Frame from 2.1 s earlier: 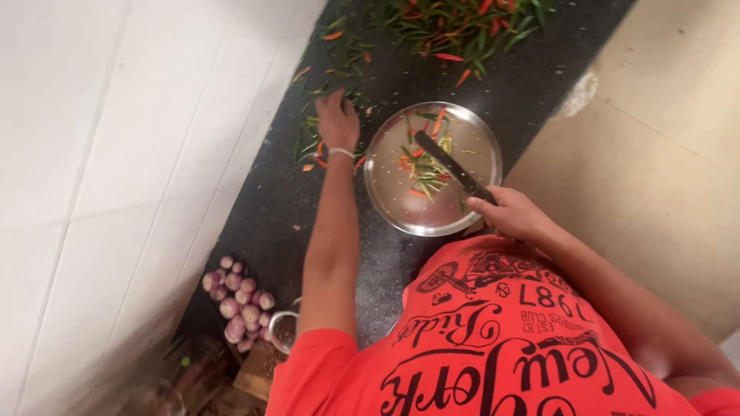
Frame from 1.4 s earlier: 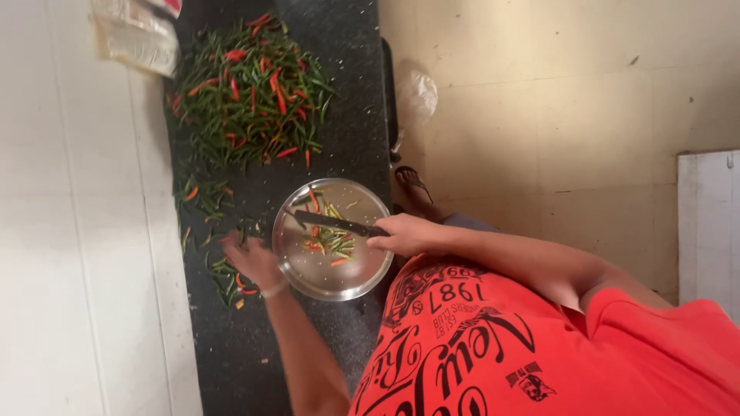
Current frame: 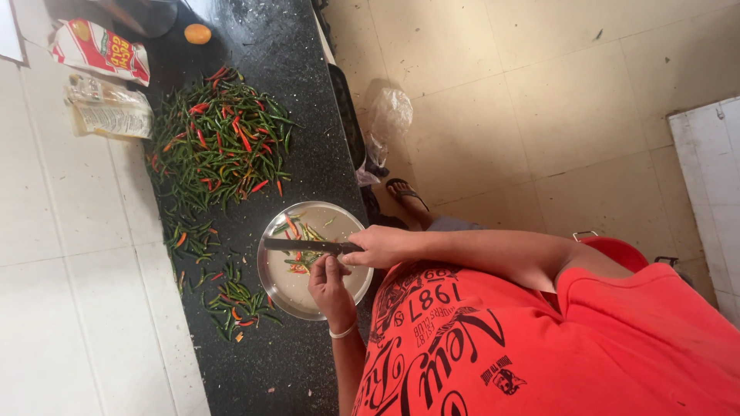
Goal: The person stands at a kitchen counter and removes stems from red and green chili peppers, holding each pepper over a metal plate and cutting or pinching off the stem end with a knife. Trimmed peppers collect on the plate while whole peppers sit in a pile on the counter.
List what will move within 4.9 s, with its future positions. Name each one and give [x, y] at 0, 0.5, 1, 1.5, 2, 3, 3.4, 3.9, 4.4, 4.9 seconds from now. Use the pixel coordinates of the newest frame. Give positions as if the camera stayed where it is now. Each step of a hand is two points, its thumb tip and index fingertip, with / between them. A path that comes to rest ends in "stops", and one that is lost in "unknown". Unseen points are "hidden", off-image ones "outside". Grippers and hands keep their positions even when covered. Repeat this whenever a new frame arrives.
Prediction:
black-handled kitchen knife: [313, 246] [311, 248] [309, 256] [307, 252] [305, 256] [303, 253] [309, 256] [319, 251] [328, 252] [331, 240]
green chili pepper: [332, 253] [329, 253] [322, 256] [321, 256] [313, 257] [306, 256] [299, 254] [306, 250] [309, 236] hidden
left hand: [329, 261]/[334, 255] [325, 260]/[334, 257] [313, 261]/[325, 259] [311, 261]/[330, 253] [301, 266]/[322, 275] [301, 266]/[318, 259] [293, 263]/[307, 267] [306, 258]/[314, 254] [309, 245]/[327, 254] [205, 259]/[191, 260]
right hand: [347, 262]/[356, 253] [345, 265]/[356, 254] [343, 268]/[357, 259] [342, 266]/[345, 252] [340, 270]/[344, 253] [337, 269]/[347, 254] [343, 268]/[357, 256] [351, 262]/[365, 251] [357, 262]/[373, 252] [360, 252]/[376, 245]

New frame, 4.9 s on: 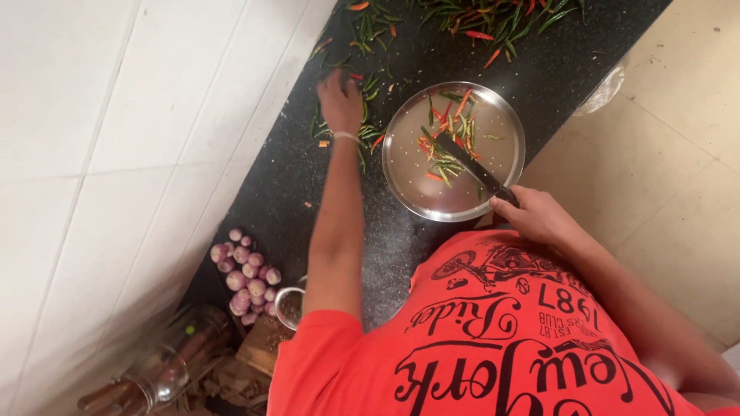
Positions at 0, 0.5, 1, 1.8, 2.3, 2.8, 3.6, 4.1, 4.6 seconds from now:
black-handled kitchen knife: [475, 169] [481, 163] [468, 138] [467, 150] [460, 158] [458, 155] stops
left hand: [349, 82]/[339, 71] [347, 75]/[342, 73] [457, 166]/[463, 159] [461, 165]/[465, 160] [452, 163]/[456, 173] [453, 164]/[453, 183] [441, 158]/[447, 177] [448, 160]/[454, 179] [435, 159]/[453, 162]
right hand: [494, 201]/[504, 208] [497, 196]/[506, 203] [485, 180]/[492, 185] [486, 190]/[492, 191] [482, 194]/[497, 196] [476, 194]/[489, 196] [473, 195]/[485, 197] [475, 191]/[484, 188] [473, 192]/[481, 190]

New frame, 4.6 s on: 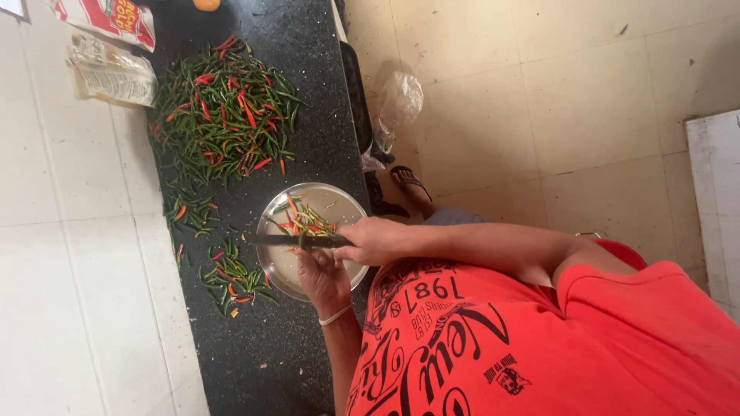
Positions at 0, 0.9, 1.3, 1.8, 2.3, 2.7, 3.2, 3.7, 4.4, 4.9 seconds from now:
black-handled kitchen knife: [302, 240] [306, 248] [311, 250] [321, 243] [305, 209] [316, 237] [314, 241] [309, 224] [309, 227] [305, 253]
green chili pepper: hidden hidden hidden hidden hidden hidden [245, 299] [347, 250] [324, 234] [321, 257]
left hand: [294, 254]/[310, 242] [298, 259]/[310, 250] [295, 256]/[311, 254] [297, 248]/[318, 255] [245, 281]/[215, 287] [248, 302]/[238, 300] [246, 302]/[244, 302] [358, 255]/[356, 253] [328, 243]/[322, 235] [324, 263]/[321, 257]
right hand: [337, 254]/[349, 240] [340, 259]/[351, 249] [345, 262]/[360, 252] [351, 256]/[365, 250] [343, 248]/[346, 247] [356, 258]/[361, 249] [355, 262]/[359, 252] [350, 251]/[353, 245] [348, 238]/[362, 236] [342, 257]/[357, 251]

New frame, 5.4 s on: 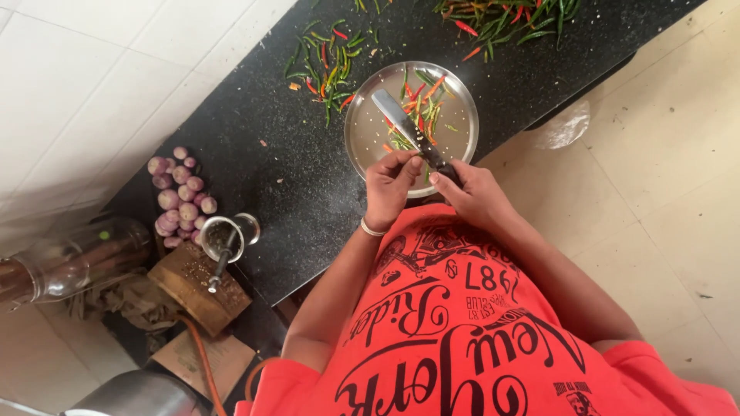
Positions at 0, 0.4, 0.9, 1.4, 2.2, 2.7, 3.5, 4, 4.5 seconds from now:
black-handled kitchen knife: [415, 136] [413, 140] [418, 138] [417, 145] [434, 146] [444, 137] [449, 139] [441, 142] [432, 151]
green chili pepper: [421, 153] [420, 150] [422, 145] [425, 137] hidden hidden hidden hidden hidden
green chili pepper: hidden hidden hidden hidden hidden [362, 111] [448, 161] [436, 160] [434, 159]
left hand: [418, 161]/[420, 155] [417, 158]/[421, 160] [417, 156]/[424, 159] [422, 147]/[426, 163] [303, 78]/[294, 69] [365, 119]/[363, 111] [441, 164]/[448, 169] [426, 156]/[431, 166] [425, 154]/[429, 164]
right hand: [435, 178]/[449, 188] [432, 181]/[444, 190] [434, 180]/[444, 187] [433, 183]/[446, 194] [450, 180]/[462, 199] [453, 175]/[454, 176] [459, 183]/[455, 181] [452, 184]/[452, 186] [443, 193]/[447, 200]

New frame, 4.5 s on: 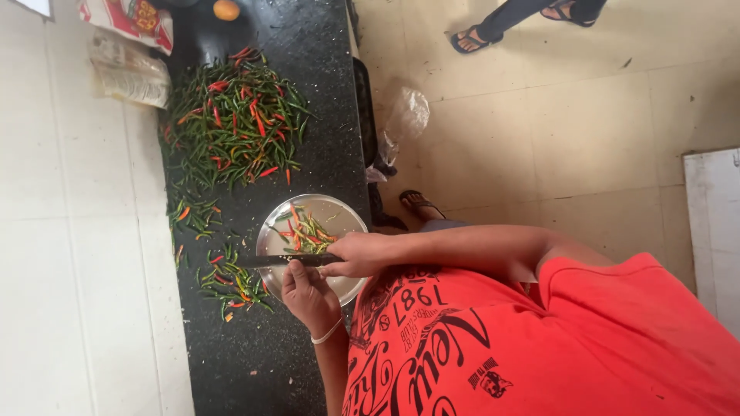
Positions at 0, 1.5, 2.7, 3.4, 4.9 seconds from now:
black-handled kitchen knife: [290, 260] [286, 262] [311, 231] [313, 230] [295, 251]
left hand: [291, 265]/[301, 266] [288, 269]/[304, 272] [234, 268]/[223, 269] [177, 194]/[150, 178] [323, 260]/[318, 252]
right hand: [324, 274]/[341, 267] [320, 272]/[334, 262] [343, 250]/[359, 246] [343, 248]/[351, 240] [333, 263]/[345, 257]

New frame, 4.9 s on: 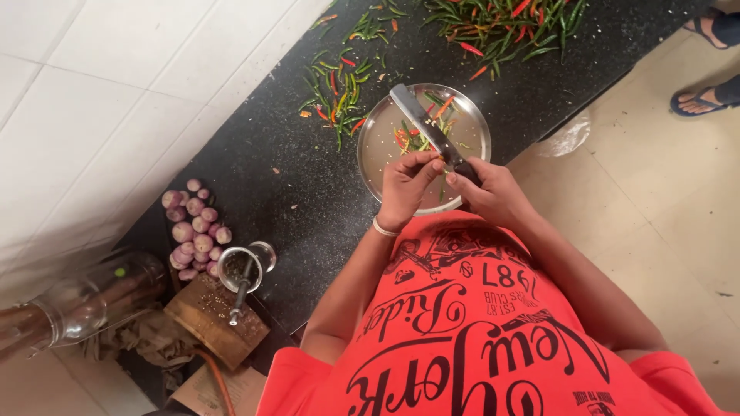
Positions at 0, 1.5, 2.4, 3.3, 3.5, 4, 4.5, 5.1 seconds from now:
black-handled kitchen knife: [435, 134] [430, 144] [428, 146] [428, 151] [445, 140] [458, 130] [454, 128] [446, 130]
orange chili pepper: [442, 158] [432, 153] [432, 134] [439, 126] [440, 101] [440, 101] hidden hidden
green chili pepper: hidden hidden hidden hidden hidden hidden [385, 110] [444, 152]
left hand: [439, 166]/[441, 156] [432, 157]/[436, 165] [427, 150]/[436, 156] [423, 141]/[426, 155] [407, 121]/[413, 137] [353, 18]/[345, 4] [379, 108]/[386, 100] [444, 159]/[441, 147]
right hand: [453, 176]/[459, 183] [450, 185]/[461, 186] [450, 184]/[459, 190] [448, 186]/[461, 199] [458, 176]/[466, 191] [468, 167]/[472, 183] [465, 169]/[467, 182] [461, 175]/[463, 181]

